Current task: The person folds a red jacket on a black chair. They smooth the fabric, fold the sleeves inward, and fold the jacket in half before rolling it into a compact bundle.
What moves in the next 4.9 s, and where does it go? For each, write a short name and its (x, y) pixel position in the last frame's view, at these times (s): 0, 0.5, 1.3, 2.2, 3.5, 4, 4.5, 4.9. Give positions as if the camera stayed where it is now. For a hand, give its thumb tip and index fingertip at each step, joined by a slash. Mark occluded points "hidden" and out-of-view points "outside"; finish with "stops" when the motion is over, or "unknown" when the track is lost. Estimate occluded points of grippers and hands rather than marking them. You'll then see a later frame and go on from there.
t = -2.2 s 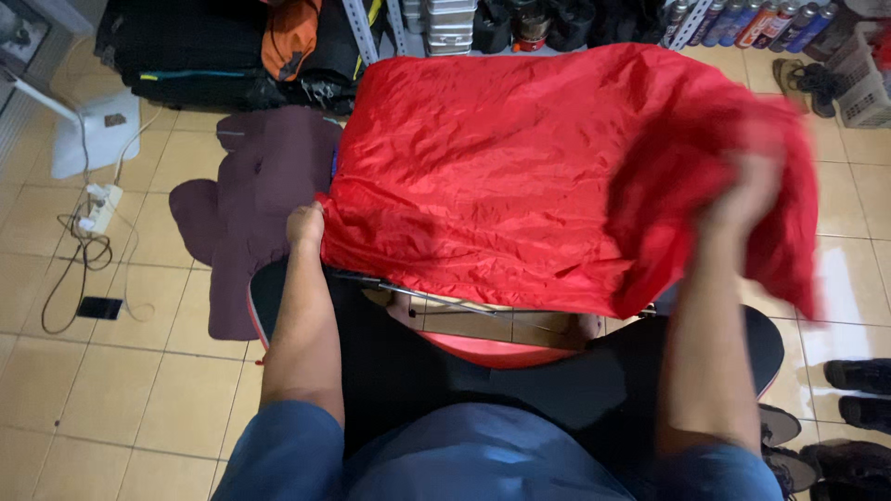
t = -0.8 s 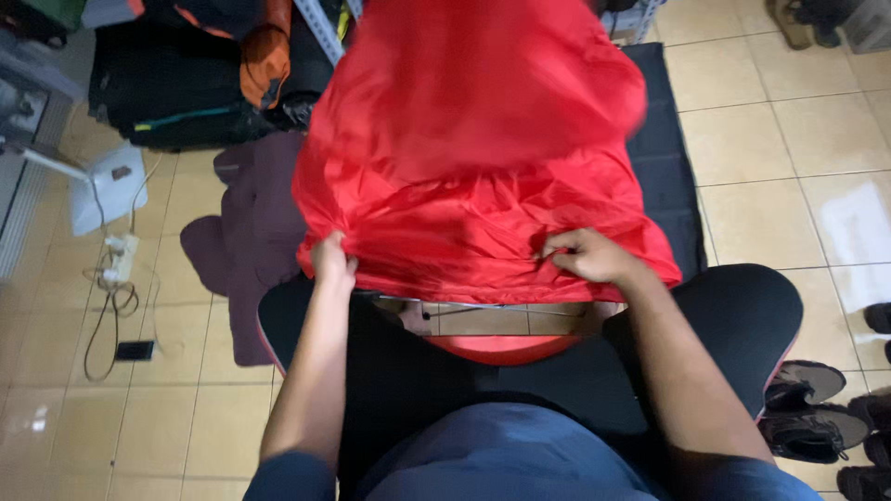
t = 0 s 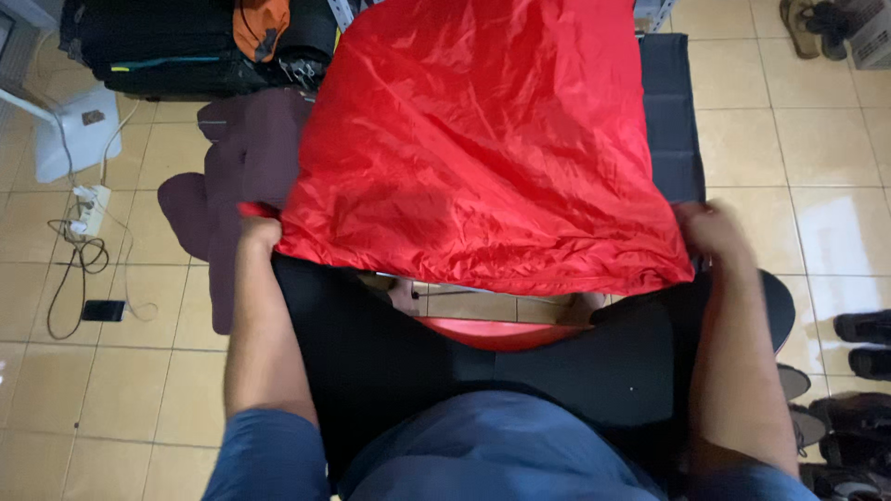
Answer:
red nylon jacket: (480, 150) (475, 141) (529, 150) (541, 150) (503, 148) (520, 150) (514, 144) (521, 148)
left hand: (276, 230)/(273, 230) (296, 176)/(306, 174) (324, 177)/(331, 179) (344, 190)/(340, 193) (378, 196)/(373, 209) (339, 218)/(326, 216) (349, 208)/(344, 184) (333, 165)/(333, 152)
right hand: (671, 202)/(683, 211) (606, 210)/(602, 206) (738, 210)/(734, 214) unknown

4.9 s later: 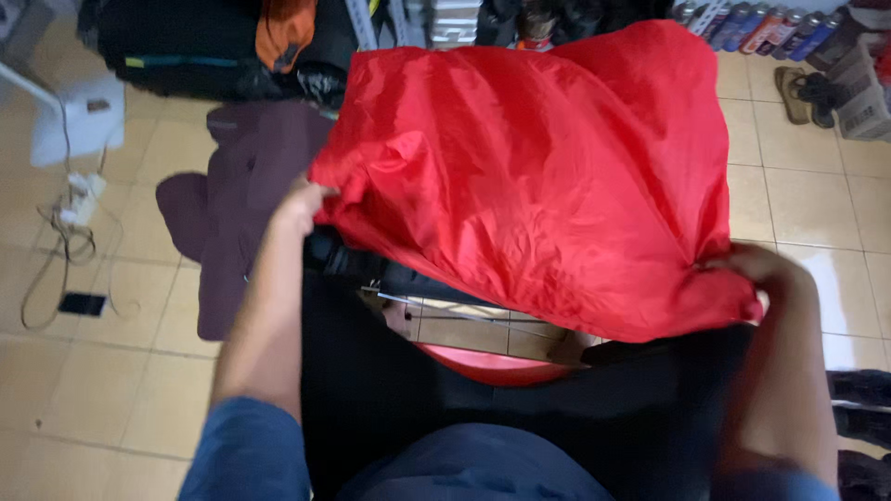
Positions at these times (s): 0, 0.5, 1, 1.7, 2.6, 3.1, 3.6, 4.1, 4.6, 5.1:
red nylon jacket: (536, 181) (535, 102) (548, 156) (540, 185) (529, 181) (546, 189) (540, 184) (529, 175) (520, 182) (518, 173)
left hand: (349, 180)/(350, 166) (336, 115)/(321, 99) (306, 186)/(298, 182) (284, 191)/(289, 182) (287, 199)/(284, 195) (351, 221)/(348, 219) (365, 234)/(357, 218) (329, 212)/(327, 199) (319, 216)/(308, 209) (295, 197)/(298, 207)
right hand: (698, 268)/(690, 262) (742, 149)/(763, 177) (754, 244)/(770, 226) (762, 275)/(784, 245) (778, 259)/(786, 252) (767, 263)/(785, 240) (765, 263)/(774, 241) (750, 260)/(781, 253) (719, 266)/(760, 238) (729, 262)/(730, 235)

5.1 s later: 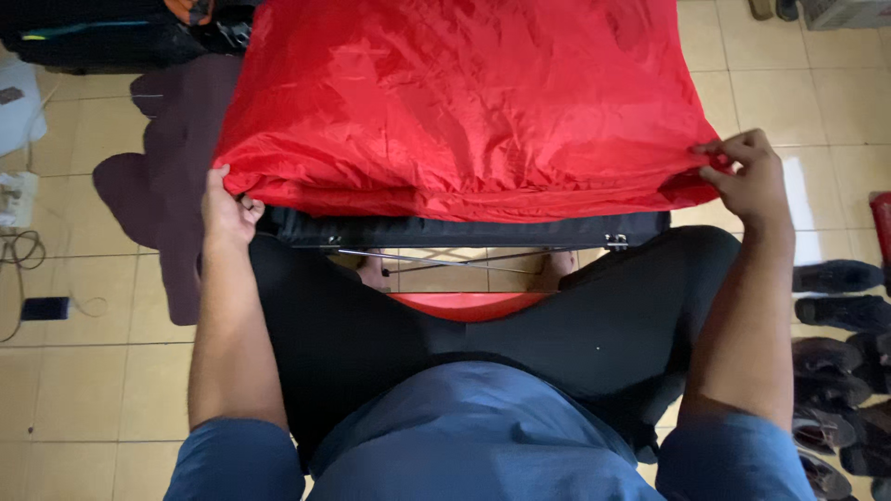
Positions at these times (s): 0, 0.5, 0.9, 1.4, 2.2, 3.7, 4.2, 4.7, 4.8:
red nylon jacket: (466, 104) (463, 97) (454, 109) (458, 108) (478, 100) (488, 102) (494, 101) stops
left hand: (229, 163)/(236, 173) (242, 162)/(244, 171) (242, 163)/(244, 169) (244, 154)/(244, 164) (272, 175)/(262, 178) (267, 169)/(266, 174) (295, 206)/(246, 164) (385, 97)/(368, 65) (388, 108)/(367, 70)
right hand: (693, 173)/(692, 145) (726, 116)/(736, 118) (683, 159)/(695, 166) (666, 181)/(683, 157) (725, 166)/(716, 143) (723, 188)/(716, 162) (705, 180)/(720, 165) (570, 83)/(594, 52) (610, 91)/(646, 74)

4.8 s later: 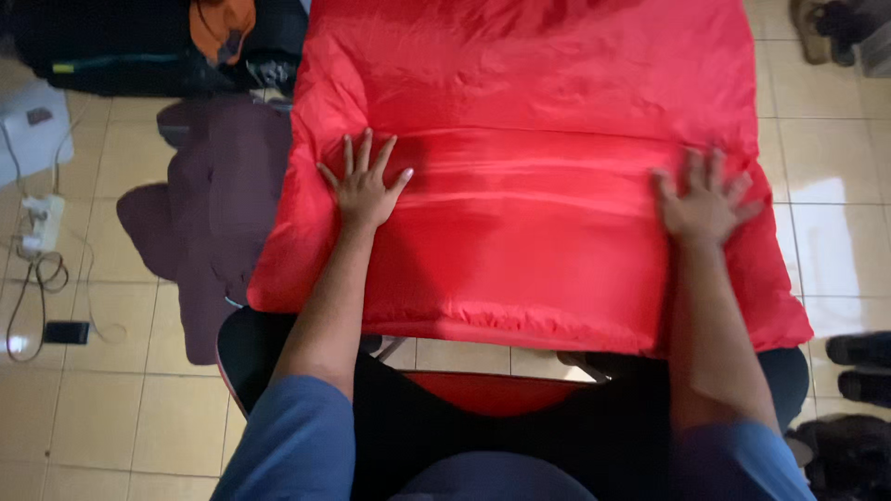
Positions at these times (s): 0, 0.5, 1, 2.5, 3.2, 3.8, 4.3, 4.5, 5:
red nylon jacket: (526, 174) (535, 174) (531, 174) (530, 204) (522, 195) (527, 209) (525, 186) (519, 169) (534, 191)
left hand: (415, 182)/(395, 143) (409, 127)/(386, 119) (405, 106)/(387, 80) (325, 155)/(280, 115) (343, 89)/(345, 69) (313, 116)/(315, 95) (303, 44)/(305, 11) outside (305, 148)/(315, 106)
right hand: (653, 178)/(693, 157) (670, 138)/(700, 97) (600, 110)/(617, 80) (734, 105)/(725, 141) (701, 70)/(690, 66) (684, 131)/(671, 82) (708, 51)/(758, 8) (721, 60)/(734, 57) (738, 156)/(751, 129)

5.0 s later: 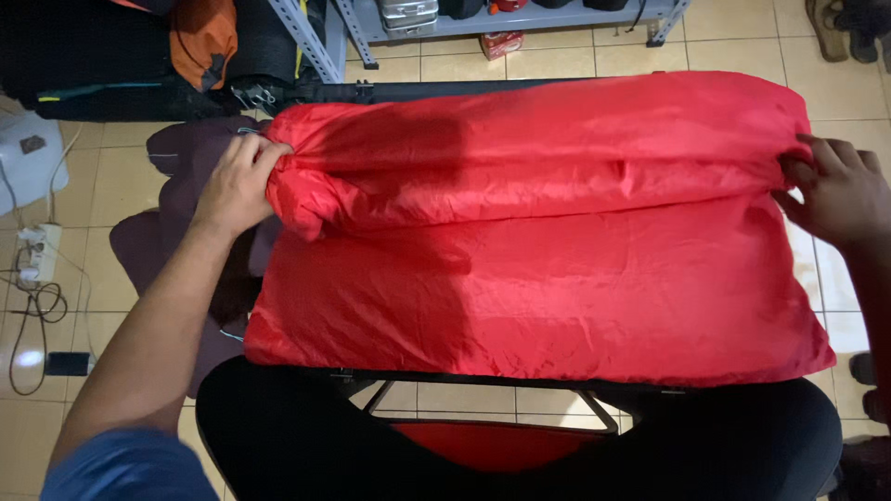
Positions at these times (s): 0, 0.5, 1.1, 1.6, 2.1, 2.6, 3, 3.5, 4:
red nylon jacket: (536, 230) (539, 227) (530, 231) (536, 239) (522, 234) (521, 236) (520, 240) (543, 254) (550, 247)
left hand: (287, 192)/(295, 147) (322, 209)/(313, 144) (311, 146)/(308, 140) (297, 209)/(310, 198) (320, 201)/(324, 192) (306, 205)/(319, 196) (347, 164)/(331, 150) (383, 170)/(364, 133) (384, 168)/(350, 137)
right hand: (761, 184)/(776, 155) (718, 157)/(738, 64) (716, 143)/(714, 120) (714, 194)/(703, 187) (687, 214)/(662, 179) (689, 229)/(661, 181) (671, 148)/(686, 139) (604, 156)/(634, 115) (636, 149)/(656, 123)

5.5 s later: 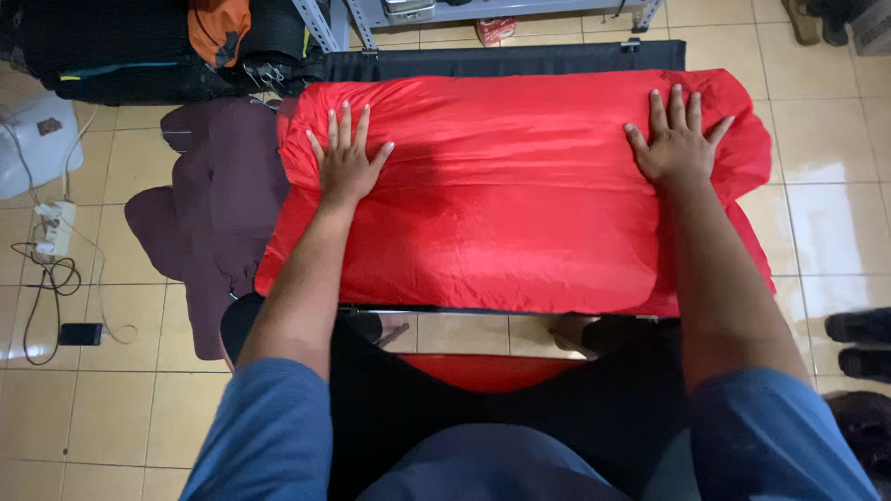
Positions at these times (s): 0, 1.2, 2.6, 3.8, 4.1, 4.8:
left hand: (401, 144)/(372, 104) (391, 133)/(371, 86) (434, 178)/(416, 134) (322, 251)/(303, 239) (296, 262)/(290, 246) (284, 237)/(287, 238)
right hand: (619, 125)/(650, 90) (613, 155)/(639, 99) (595, 185)/(611, 144) (733, 245)/(752, 250) (753, 270)/(777, 232) (742, 258)/(775, 247)

